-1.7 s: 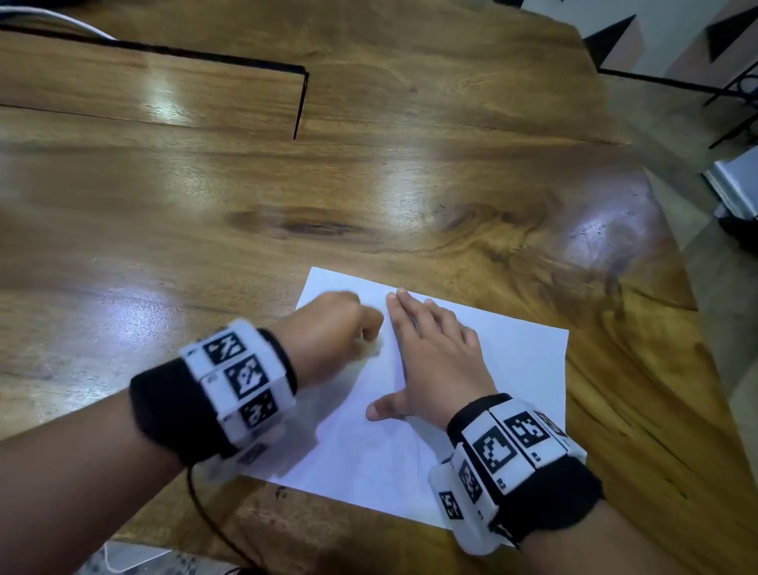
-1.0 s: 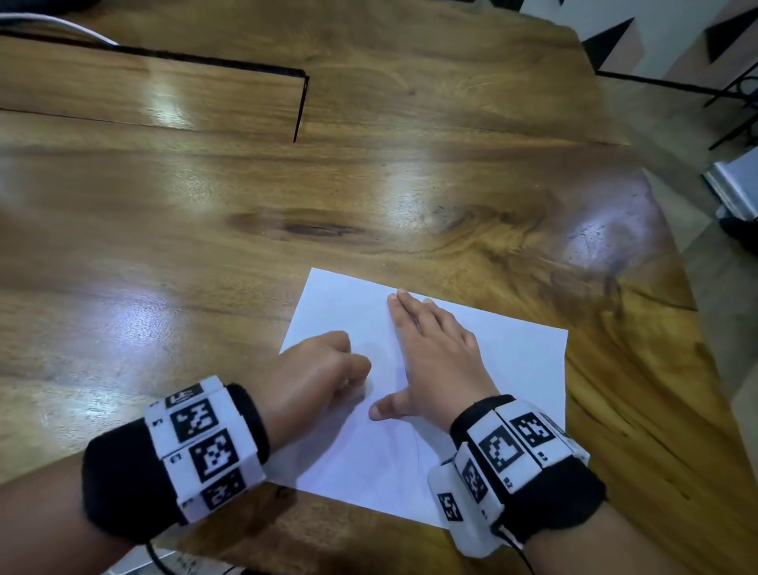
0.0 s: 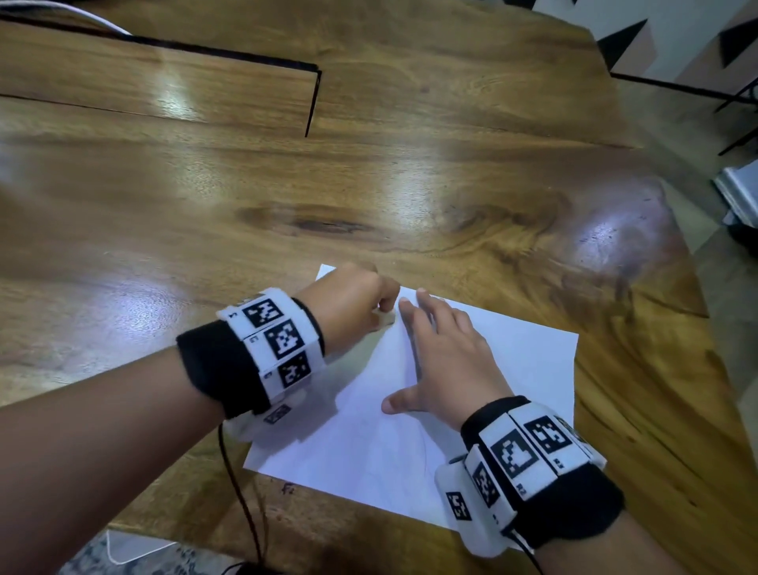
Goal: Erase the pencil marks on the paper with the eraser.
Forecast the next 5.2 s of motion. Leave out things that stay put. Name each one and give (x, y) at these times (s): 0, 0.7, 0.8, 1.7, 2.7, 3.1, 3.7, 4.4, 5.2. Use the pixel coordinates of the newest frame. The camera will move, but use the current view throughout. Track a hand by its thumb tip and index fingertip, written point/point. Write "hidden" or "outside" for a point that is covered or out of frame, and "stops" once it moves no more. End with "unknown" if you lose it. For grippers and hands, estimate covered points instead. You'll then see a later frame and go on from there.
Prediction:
small white eraser: (385, 319) (372, 384) (383, 334) (348, 363) (362, 306) (359, 327) (356, 297) (336, 303) (352, 295)
left hand: (391, 313)/(387, 308) (380, 375)/(380, 373) (386, 326)/(388, 323) (362, 355)/(353, 349) (363, 299)/(364, 292) (354, 320)/(358, 320) (363, 289)/(354, 287) (337, 301)/(337, 291) (358, 288)/(352, 282)
right hand: (375, 402)/(398, 288) (377, 402)/(399, 288) (376, 402)/(399, 288) (377, 402)/(399, 288) (363, 392)/(381, 288) (362, 392)/(382, 288) (362, 391)/(383, 286) stops

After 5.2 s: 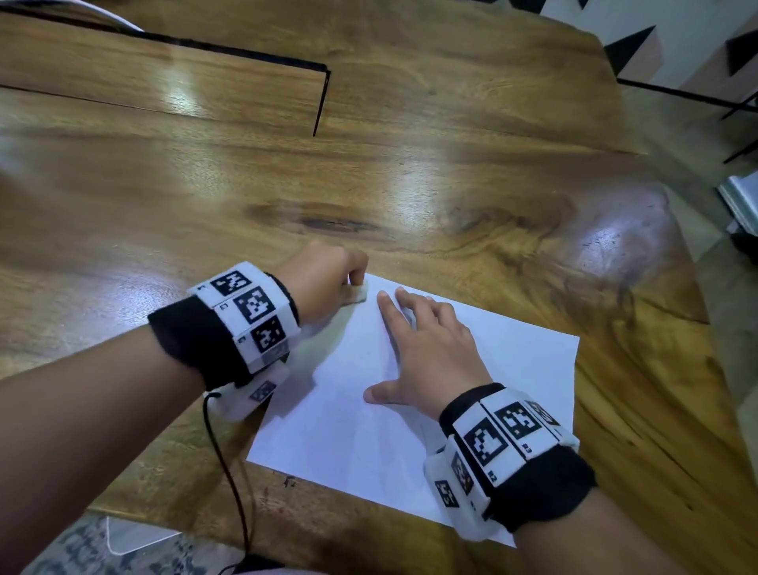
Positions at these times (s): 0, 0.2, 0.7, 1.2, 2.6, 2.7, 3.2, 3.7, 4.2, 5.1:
small white eraser: (356, 293) (334, 366) (354, 288) (357, 316) (373, 300) (373, 330) (371, 325) (386, 369) (376, 392) (363, 371)
left hand: (362, 286)/(357, 280) (342, 361)/(328, 365) (361, 285)/(355, 280) (360, 310)/(359, 306) (377, 293)/(374, 286) (377, 322)/(371, 321) (378, 317)/(372, 318) (390, 357)/(390, 361) (376, 376)/(367, 385) (369, 353)/(366, 358)
right hand: (358, 387)/(382, 282) (357, 387)/(381, 281) (353, 397)/(381, 281) (353, 397)/(381, 281) (385, 413)/(403, 292) stops

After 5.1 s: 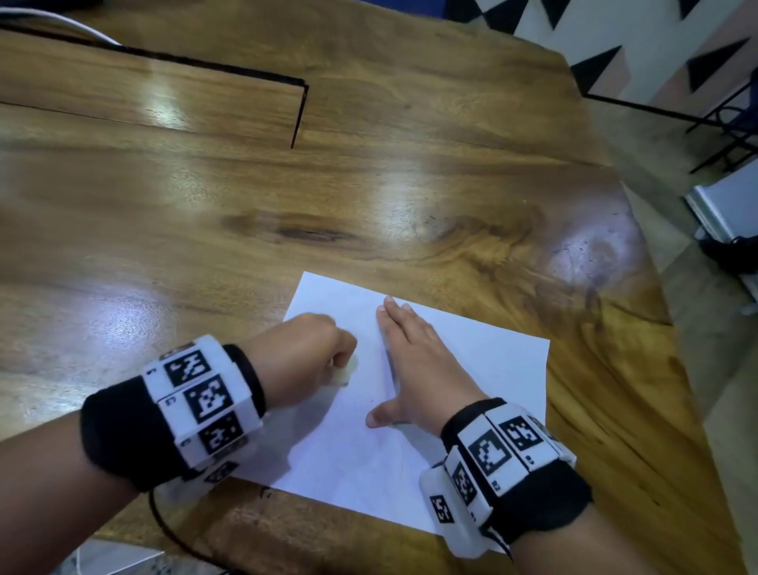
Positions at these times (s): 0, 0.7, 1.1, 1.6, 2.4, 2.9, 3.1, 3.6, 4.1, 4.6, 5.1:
small white eraser: (339, 377) (320, 449) (336, 354) (330, 368) (356, 313) (396, 319) (378, 360) (362, 356) (356, 361) (363, 302) (362, 305)
white sheet of paper: (390, 404) (387, 409) (387, 419) (368, 412) (368, 397) (373, 381) stops
left hand: (345, 360)/(342, 364) (314, 449)/(325, 453) (341, 344)/(339, 344) (322, 353)/(327, 358) (364, 305)/(365, 302) (400, 307)/(395, 309) (381, 343)/(379, 342) (369, 348)/(364, 346) (355, 352)/(344, 357) (364, 296)/(360, 290) (360, 296)/(363, 293)
right hand: (361, 416)/(379, 295) (368, 415)/(367, 304) (378, 409)/(421, 314) (356, 447)/(425, 354) (397, 394)/(441, 289) (385, 393)/(421, 284) (385, 394)/(413, 287) (383, 394)/(413, 287) (382, 394)/(412, 285) (362, 393)/(394, 274) (361, 392)/(379, 277)

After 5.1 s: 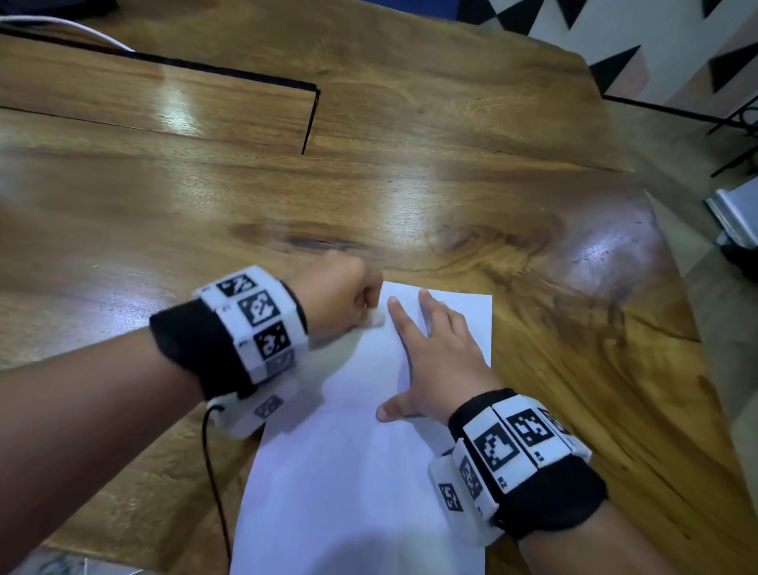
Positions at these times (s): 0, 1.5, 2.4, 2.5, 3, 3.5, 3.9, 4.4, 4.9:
small white eraser: (373, 319) (385, 284) (372, 327) (384, 300) (381, 304) (356, 384) (393, 297) (388, 307) (381, 331)
left hand: (371, 309)/(374, 306) (385, 277)/(385, 275) (365, 316)/(371, 315) (383, 288)/(388, 286) (382, 296)/(380, 293) (350, 374)/(346, 373) (391, 296)/(396, 290) (393, 304)/(386, 303) (387, 327)/(377, 327)
right hand: (371, 410)/(390, 289) (370, 403)/(399, 280) (369, 404)/(400, 280) (368, 405)/(398, 281) (370, 406)/(399, 283) (390, 403)/(432, 285) (386, 411)/(421, 292) stops

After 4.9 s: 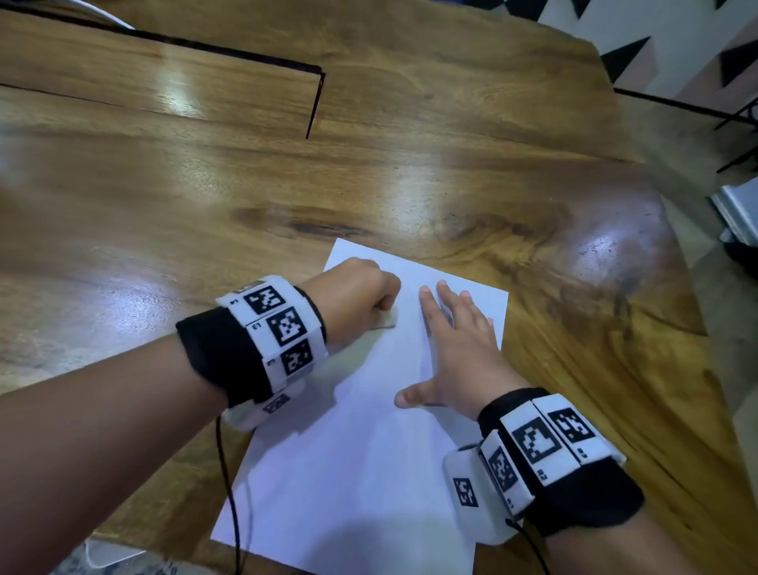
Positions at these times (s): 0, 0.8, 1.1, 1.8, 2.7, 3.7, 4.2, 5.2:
small white eraser: (385, 319) (343, 454) (374, 386) (352, 475) (395, 373) (380, 421) (350, 374) (352, 344)
left hand: (391, 315)/(381, 315) (352, 436)/(350, 454) (378, 369)/(365, 372) (355, 467)/(345, 470) (396, 362)/(391, 359) (386, 414)/(365, 417) (350, 366)/(354, 353) (351, 336)/(348, 338)
right hand: (389, 399)/(422, 280) (391, 401)/(424, 283) (391, 401)/(423, 284) (392, 401)/(424, 285) (409, 399)/(428, 287) (409, 397)/(430, 287) (382, 390)/(398, 288) (366, 395)/(390, 287)

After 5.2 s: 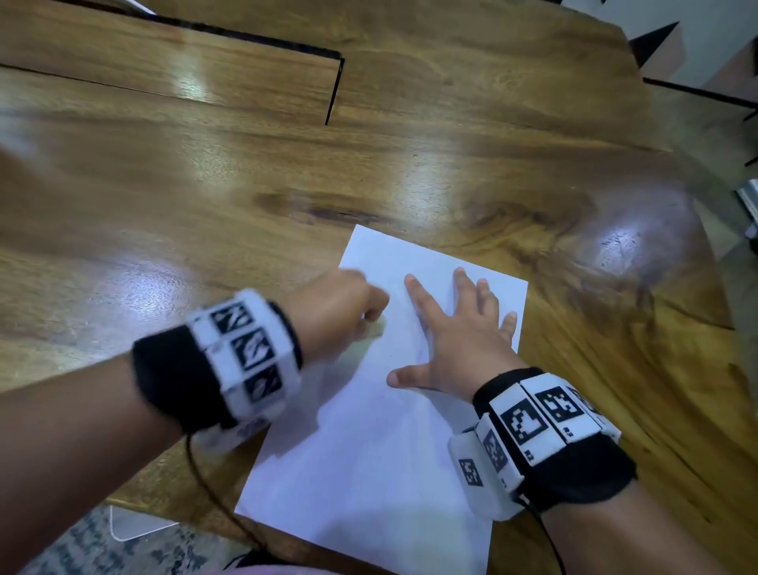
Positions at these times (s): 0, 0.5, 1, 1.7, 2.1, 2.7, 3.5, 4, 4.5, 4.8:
small white eraser: (371, 328) (365, 341) (359, 349) (381, 270) (351, 360) (385, 248) (353, 350) (345, 358) (406, 283) (387, 337)
left hand: (369, 320)/(367, 322) (370, 329)/(369, 328) (365, 343)/(352, 342) (379, 265)/(382, 262) (356, 355)/(344, 357) (391, 241)/(385, 236) (359, 338)/(355, 338) (342, 359)/(329, 355) (409, 274)/(408, 275) (389, 322)/(389, 322)
right hand: (383, 379)/(409, 273) (379, 381)/(403, 266) (379, 382)/(400, 264) (379, 381)/(401, 261) (379, 380)/(400, 263) (377, 357)/(400, 253) (378, 359)/(398, 255) (376, 358)/(399, 253) (387, 378)/(422, 257) (386, 377)/(421, 256)

